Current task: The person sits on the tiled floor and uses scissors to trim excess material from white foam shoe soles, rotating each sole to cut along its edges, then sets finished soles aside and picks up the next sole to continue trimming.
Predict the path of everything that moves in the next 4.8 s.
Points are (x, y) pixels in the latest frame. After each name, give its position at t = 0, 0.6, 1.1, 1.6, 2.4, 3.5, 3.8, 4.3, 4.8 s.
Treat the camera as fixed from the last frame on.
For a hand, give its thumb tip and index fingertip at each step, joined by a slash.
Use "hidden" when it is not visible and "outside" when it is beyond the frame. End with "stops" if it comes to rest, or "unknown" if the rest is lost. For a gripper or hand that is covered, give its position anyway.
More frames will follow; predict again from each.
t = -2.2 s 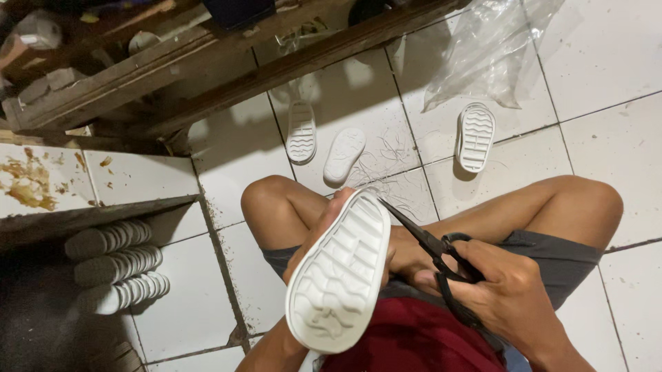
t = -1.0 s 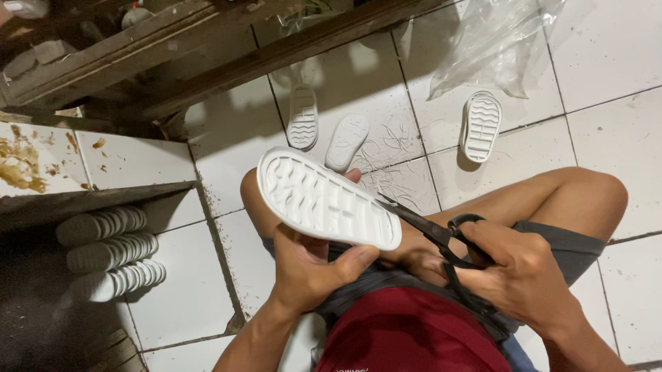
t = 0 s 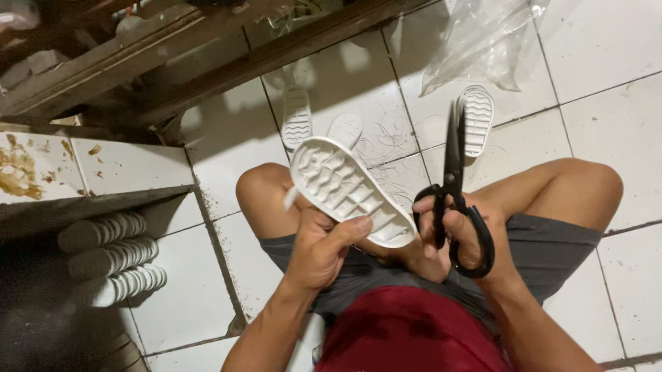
black scissors: (452, 188) (442, 195) (432, 228) (433, 222) (435, 223) (431, 234) (437, 235) (441, 230) (437, 214)
white foam shoe sole: (350, 192) (382, 203) (379, 209) (388, 237) (357, 262) (311, 200) (320, 229) (332, 216) (353, 223)
left hand: (365, 225)/(374, 207) (348, 208)/(352, 147) (353, 217)/(348, 154) (361, 232)/(364, 178) (341, 208)/(379, 241) (346, 232)/(329, 165) (373, 257)/(329, 170) (371, 264)/(351, 186) (368, 274)/(381, 212)
right hand: (449, 216)/(422, 208) (424, 229)/(414, 232) (437, 251)/(449, 227) (446, 240)/(451, 219) (449, 242)/(463, 219) (422, 261)/(427, 231) (429, 269)/(455, 236) (452, 250)/(469, 232) (428, 235)/(437, 206)

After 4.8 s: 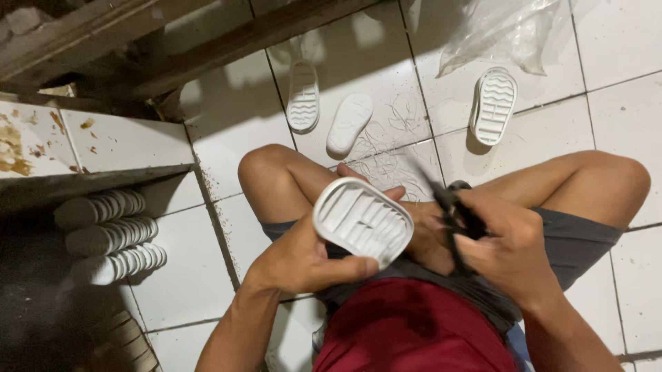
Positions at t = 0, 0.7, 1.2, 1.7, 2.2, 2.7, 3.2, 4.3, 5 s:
black scissors: (448, 207) (488, 172) (437, 189) (436, 188) (440, 217) (439, 211) (435, 197) (455, 202) (438, 212)
white foam shoe sole: (363, 221) (447, 146) (488, 119) stops
white foam shoe sole: (350, 124) (350, 124) (354, 118) (345, 119) (367, 156) (398, 178) (408, 201) (377, 242) (415, 220)
left hand: (374, 270)/(390, 204) (375, 176)/(380, 158) (362, 120)/(346, 98) (348, 115)/(332, 75) (312, 140)/(324, 95) (354, 178)/(356, 125) (367, 191)/(372, 146) (357, 180)/(400, 211) (378, 198)/(399, 162)
right hand: (438, 229)/(449, 199) (467, 173)/(462, 176) (423, 194)/(420, 196) (425, 194)/(422, 199) (426, 242)/(437, 213) (436, 234)/(445, 214) (437, 220)/(454, 202) (454, 225)/(492, 221) (448, 236)/(457, 208)

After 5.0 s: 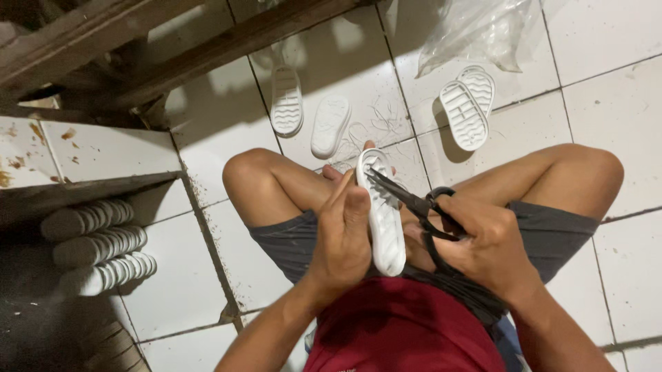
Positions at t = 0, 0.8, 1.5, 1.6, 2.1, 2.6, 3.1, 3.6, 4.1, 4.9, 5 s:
black scissors: (420, 208) (439, 177) (439, 219) (437, 218) (443, 221) (427, 221) (446, 194) (443, 232) (419, 215) (441, 212) (428, 210)
white foam shoe sole: (382, 212) (369, 221) (325, 196) (328, 196) (303, 191) (354, 203) (365, 204) (343, 198) (375, 221) (315, 263) (346, 260)
left hand: (354, 194)/(378, 160) (409, 256)/(395, 196) (365, 247)/(348, 164) (367, 249)/(355, 170) (337, 250)/(345, 159) (372, 268)/(371, 178) (371, 253)/(379, 171) (286, 182)/(299, 130) (347, 219)/(341, 164) (347, 202)/(374, 221) (384, 216)/(408, 217)
right hand: (430, 231)/(438, 203) (424, 206)/(411, 200) (448, 240)/(461, 224) (450, 241)/(460, 220) (424, 236)/(431, 211) (439, 239)/(449, 220) (417, 224)/(412, 220) (425, 265)/(443, 218) (427, 231)/(439, 214) (421, 232)/(428, 207) (410, 241)/(404, 228)

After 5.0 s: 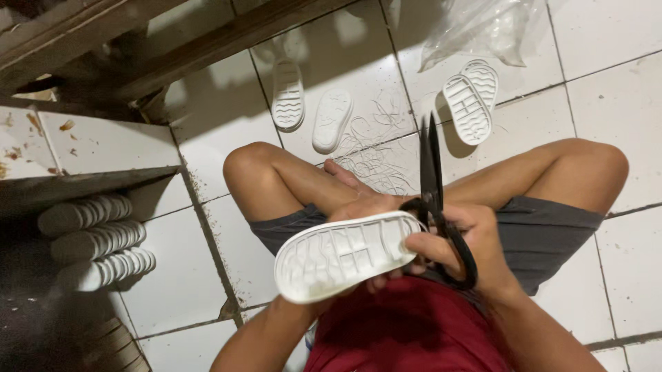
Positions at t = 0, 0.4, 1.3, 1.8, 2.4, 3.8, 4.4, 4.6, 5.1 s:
black scissors: (432, 205) (427, 192) (426, 219) (429, 196) (421, 196) (480, 144) (421, 152) (426, 155) (433, 167)
white foam shoe sole: (349, 255) (333, 217) (319, 194) (327, 200) (369, 188) (478, 96) stops
white foam shoe sole: (288, 94) (288, 94) (288, 94) (288, 94) (288, 94) (288, 94) (288, 94) (288, 94) (291, 74)
left hand: (387, 210)/(411, 211) (389, 231)/(365, 169) (358, 245)/(338, 174) (360, 247)/(376, 199) (331, 168)/(338, 162) (430, 114)/(417, 89) (357, 113)/(341, 94) (358, 113)/(343, 90) (308, 80)/(291, 55)
right hand: (413, 236)/(407, 222) (421, 213)/(409, 223) (433, 247)/(453, 226) (420, 221)/(433, 189) (403, 212)/(400, 212) (472, 149)/(467, 163) (411, 151)/(407, 165) (414, 155)/(411, 168) (421, 168)/(422, 179)

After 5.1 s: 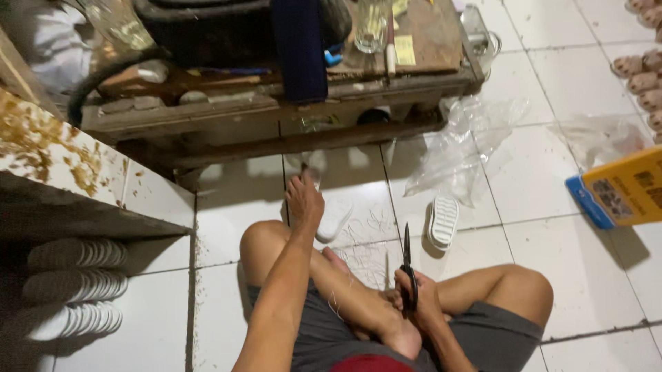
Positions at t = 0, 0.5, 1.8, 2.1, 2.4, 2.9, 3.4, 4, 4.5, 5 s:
black scissors: (408, 271) (412, 256) (418, 297) (411, 293) (407, 285) (407, 279) (410, 277) (416, 279) (416, 282) (415, 296)
white foam shoe sole: (309, 176) (378, 247) (365, 234) (386, 256) (387, 265) (386, 284) (383, 298) (372, 312) (338, 301) (331, 245)
left hand: (317, 183)/(309, 164) (358, 238)/(358, 207) (327, 221)/(327, 188) (356, 242)/(356, 209) (360, 252)/(357, 219) (356, 260)/(357, 231) (348, 256)/(365, 237) (349, 251)/(377, 272) (362, 269)/(389, 280) (367, 281)/(343, 226)
right hand: (398, 271)/(398, 281) (399, 269)/(390, 269) (409, 326)/(425, 295) (409, 317)/(421, 300) (411, 310)/(424, 291) (411, 303)/(422, 283) (415, 296)/(437, 295) (420, 296)/(440, 282) (402, 311)/(397, 302) (403, 320)/(410, 298)

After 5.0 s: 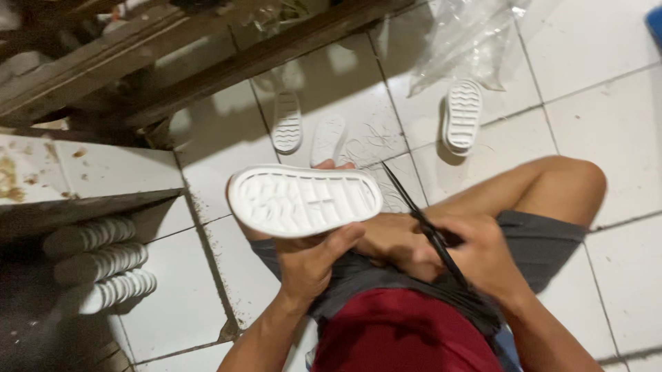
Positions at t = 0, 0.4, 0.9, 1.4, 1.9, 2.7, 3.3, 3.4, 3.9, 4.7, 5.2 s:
black scissors: (426, 225) (426, 229) (427, 230) (422, 229) (414, 226) (425, 234) (420, 228) (419, 224) (417, 221) (424, 226) (432, 187)
white foam shoe sole: (305, 202) (312, 230) (314, 193) (349, 207) (347, 246) (351, 208) (370, 222) (379, 229) (373, 255) (322, 266) (367, 245)
left hand: (359, 229)/(324, 168) (370, 251)/(328, 178) (355, 245)/(331, 170) (376, 266)/(375, 213) (363, 325)/(391, 237) (304, 199)/(312, 148) (338, 221)/(337, 166) (348, 225)/(346, 173) (342, 229)/(356, 192) (324, 199)/(366, 224) (397, 275)/(377, 198)
right hand: (413, 254)/(422, 227) (417, 262)/(443, 235) (429, 255)/(447, 231) (427, 253)/(445, 237) (419, 245)/(428, 222) (420, 263)/(432, 229) (431, 250)/(438, 226) (428, 248)/(437, 224) (421, 239)/(439, 222) (441, 246)/(447, 221) (418, 218)/(410, 235)

